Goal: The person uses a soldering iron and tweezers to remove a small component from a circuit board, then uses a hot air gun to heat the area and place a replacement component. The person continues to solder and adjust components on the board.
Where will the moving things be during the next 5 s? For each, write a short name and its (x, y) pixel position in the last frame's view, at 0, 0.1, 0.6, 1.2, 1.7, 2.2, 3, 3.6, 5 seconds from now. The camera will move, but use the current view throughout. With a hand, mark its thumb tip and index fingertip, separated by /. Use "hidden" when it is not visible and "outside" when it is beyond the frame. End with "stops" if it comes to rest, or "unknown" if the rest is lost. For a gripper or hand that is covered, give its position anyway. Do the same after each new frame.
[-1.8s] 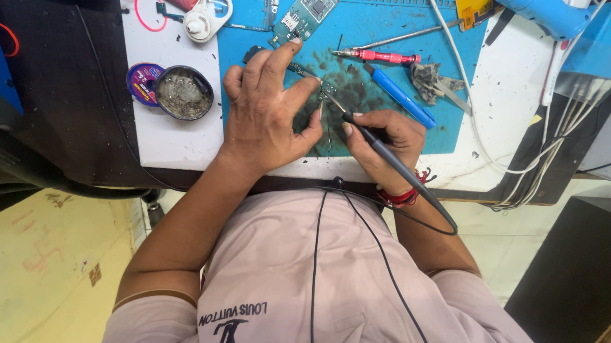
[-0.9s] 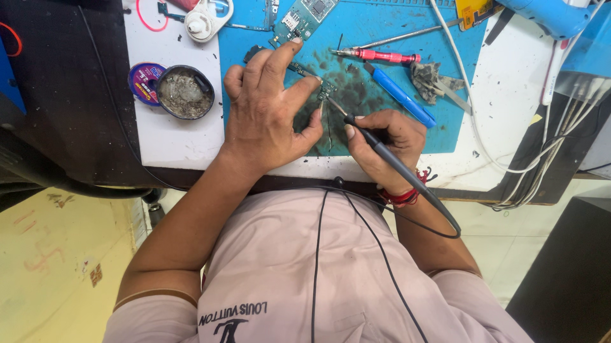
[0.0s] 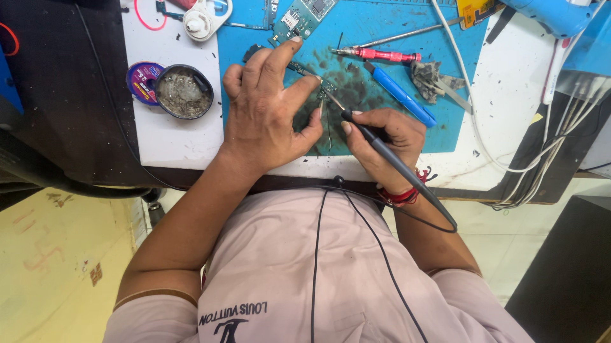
L-shaped green circuit board: (299, 69) (298, 69) (299, 69) (299, 69) (298, 68) (298, 68) (298, 73) (301, 92) (305, 103)
left hand: (313, 115)/(311, 88) (313, 115)/(311, 88) (313, 115)/(311, 89) (315, 114)/(311, 88) (313, 115)/(311, 88) (313, 114)/(311, 89) (315, 114)/(308, 84) (314, 106)/(293, 93) (310, 113)/(311, 97)
right hand: (350, 124)/(358, 117) (349, 124)/(357, 117) (350, 123)/(357, 116) (352, 124)/(359, 120) (353, 125)/(360, 120) (353, 126)/(362, 122) (362, 119)/(375, 116) (357, 126)/(368, 123) (350, 125)/(360, 123)

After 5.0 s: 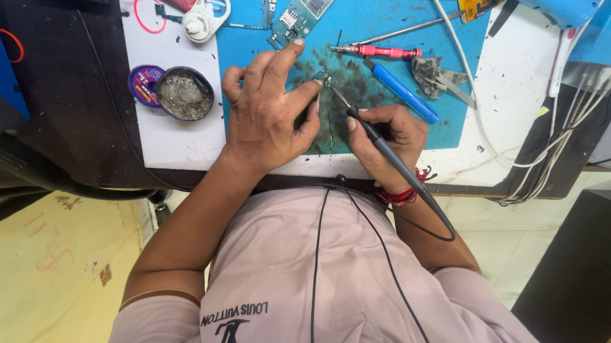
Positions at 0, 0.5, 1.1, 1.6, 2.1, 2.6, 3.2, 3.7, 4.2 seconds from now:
left hand: (312, 108)/(312, 91) (312, 108)/(312, 90) (312, 108)/(312, 92) (349, 166)/(346, 131) outside/(487, 332) (368, 204)/(379, 178) (311, 102)/(309, 85) (310, 101)/(308, 85) (304, 108)/(298, 72)

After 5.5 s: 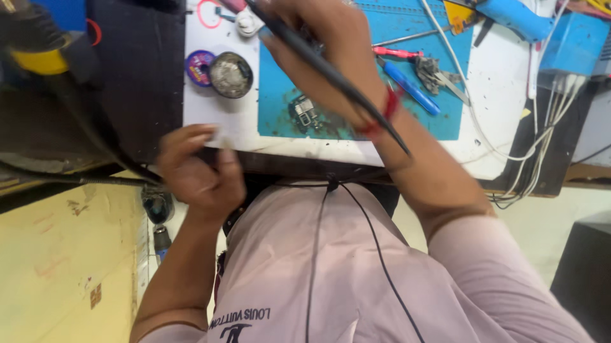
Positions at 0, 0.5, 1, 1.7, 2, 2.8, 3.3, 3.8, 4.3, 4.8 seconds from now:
L-shaped green circuit board: (307, 108) (307, 108) (307, 108) (307, 108) (307, 108) (330, 115) (336, 102) stops
black and yellow hot air gun: (52, 76) (102, 95) (60, 76) (287, 135) (251, 166) (223, 170) (210, 127) (288, 46) (292, 54) (289, 54)
metal tweezers: (453, 91) (453, 91) (453, 91) (453, 91) (453, 91) (453, 91) (447, 88) (504, 100) (531, 121) (474, 109)
dirty grey rag: (430, 73) (430, 73) (430, 73) (430, 73) (430, 73) (430, 73) (430, 73) (452, 69) (472, 109) (461, 64)
left hand: (223, 142)/(200, 136) (134, 163)/(113, 156) (96, 151)/(76, 140) (285, 278)/(284, 268) (238, 267)/(206, 200) (237, 173)/(215, 165) (224, 110)/(221, 117) (325, 7)/(320, 36) (336, 19)/(328, 40) (334, 19)/(333, 37)
right hand: (270, 44)/(283, 27) (210, 44)/(217, 28) (174, 38)/(193, 19) (289, 175)/(267, 162) (254, 240)/(249, 216) (367, 132)/(373, 121) (456, 103)/(460, 98) (512, 107)/(523, 103) (563, 127)/(555, 119) (468, 82)/(468, 83)

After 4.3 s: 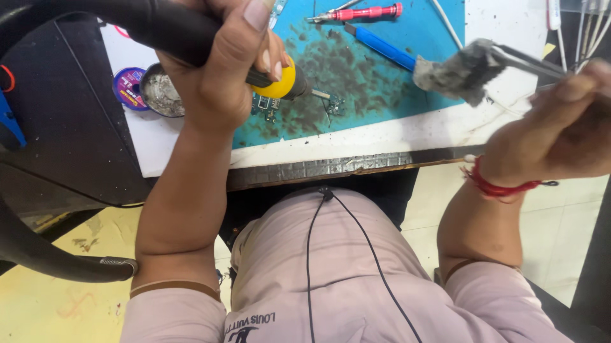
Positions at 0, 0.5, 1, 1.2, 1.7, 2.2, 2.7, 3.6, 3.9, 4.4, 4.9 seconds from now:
black and yellow hot air gun: (229, 55) (220, 58) (223, 56) (225, 57) (226, 56) (225, 57) (236, 60) (238, 63) (237, 65) (234, 63) (229, 61)
metal tweezers: (539, 67) (464, 66) (489, 76) (508, 103) (505, 75) (478, 94) (403, 107) (387, 112) stops
dirty grey rag: (460, 72) (432, 22) (431, 27) (450, 29) (437, 28) (434, 24) stops
left hand: (252, 9)/(253, 37) (247, 12)/(257, 33) (250, 11)/(259, 42) (252, 8)/(259, 41) (251, 13)/(257, 33) (250, 12)/(258, 39) (267, 17)/(279, 42) (267, 23)/(275, 44) (264, 22)/(279, 46) (262, 22)/(275, 49) (258, 21)/(262, 46)
right hand: (578, 79)/(567, 69) (449, 41)/(450, 41) (487, 41)/(456, 16) (528, 61)/(481, 42) (501, 35)/(468, 38) (483, 56)/(445, 75) (377, 101)/(376, 82) (361, 114)/(365, 97) stops

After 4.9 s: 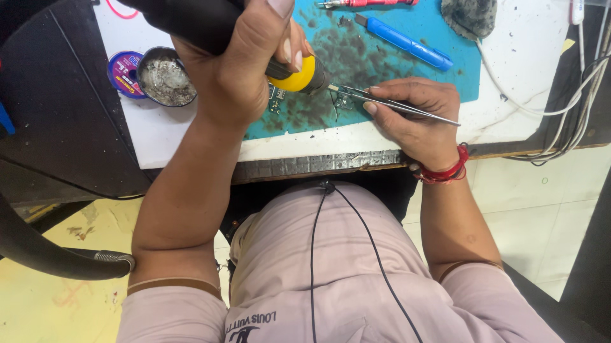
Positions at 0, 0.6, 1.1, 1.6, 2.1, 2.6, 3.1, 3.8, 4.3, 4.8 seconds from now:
black and yellow hot air gun: (246, 45) (236, 40) (231, 37) (241, 43) (255, 47) stops
left hand: (280, 1)/(282, 30) outside/(279, 20) outside/(267, 21) outside/(280, 27) (285, 3)/(293, 34) (288, 1)/(295, 30) (288, 5)/(290, 33) (285, 4)/(292, 31) (283, 1)/(291, 33) (283, 3)/(293, 27)

